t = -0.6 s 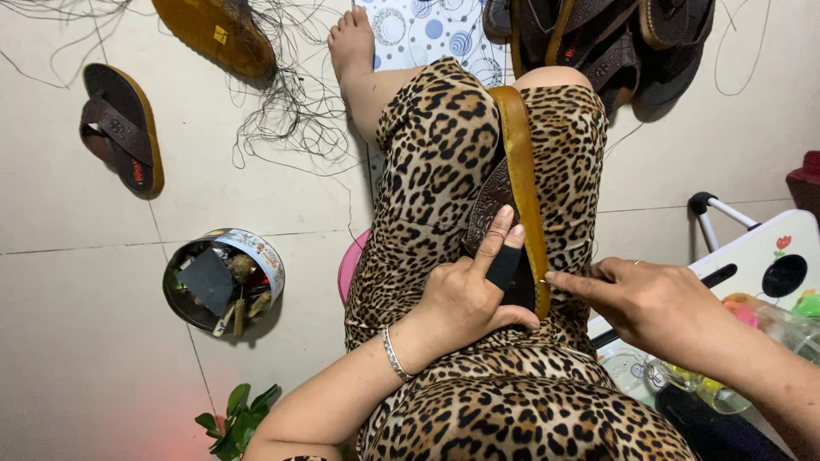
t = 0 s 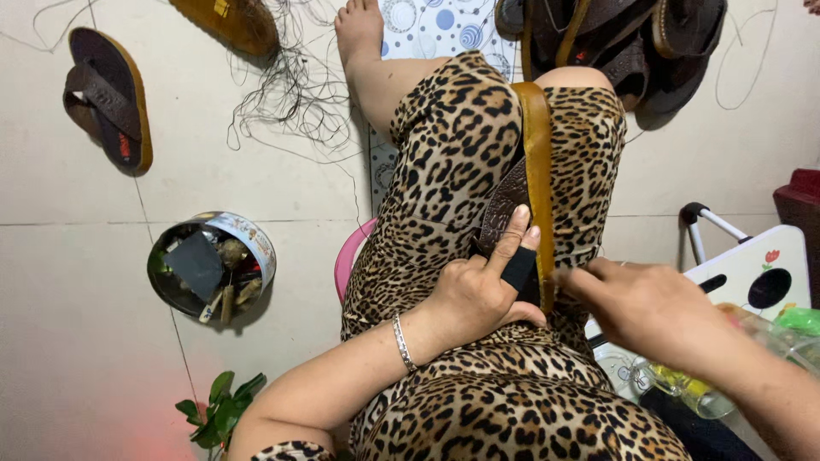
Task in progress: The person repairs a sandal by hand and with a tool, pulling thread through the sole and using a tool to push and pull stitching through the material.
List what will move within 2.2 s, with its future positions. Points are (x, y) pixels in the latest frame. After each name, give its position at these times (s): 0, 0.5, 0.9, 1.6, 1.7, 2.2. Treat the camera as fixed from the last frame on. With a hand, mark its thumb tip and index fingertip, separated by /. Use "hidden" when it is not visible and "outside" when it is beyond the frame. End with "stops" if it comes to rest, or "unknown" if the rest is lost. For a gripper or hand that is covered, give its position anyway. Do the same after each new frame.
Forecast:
wooden-handled awl: (589, 284) (626, 305) (617, 303) (651, 318) (651, 318) (607, 290)
brown sandal with tan sole: (525, 195) (530, 199) (534, 197) (549, 211) stops
left hand: (552, 322)/(530, 230) (563, 346)/(530, 228) (560, 304)/(533, 223) (555, 409)/(606, 405) (589, 455)/(597, 433) (543, 327)/(561, 321)
right hand: (587, 300)/(560, 275) (599, 298)/(595, 327) (674, 238)/(673, 285) (608, 357)/(601, 326) (566, 410)/(517, 348) (550, 293)/(554, 267)

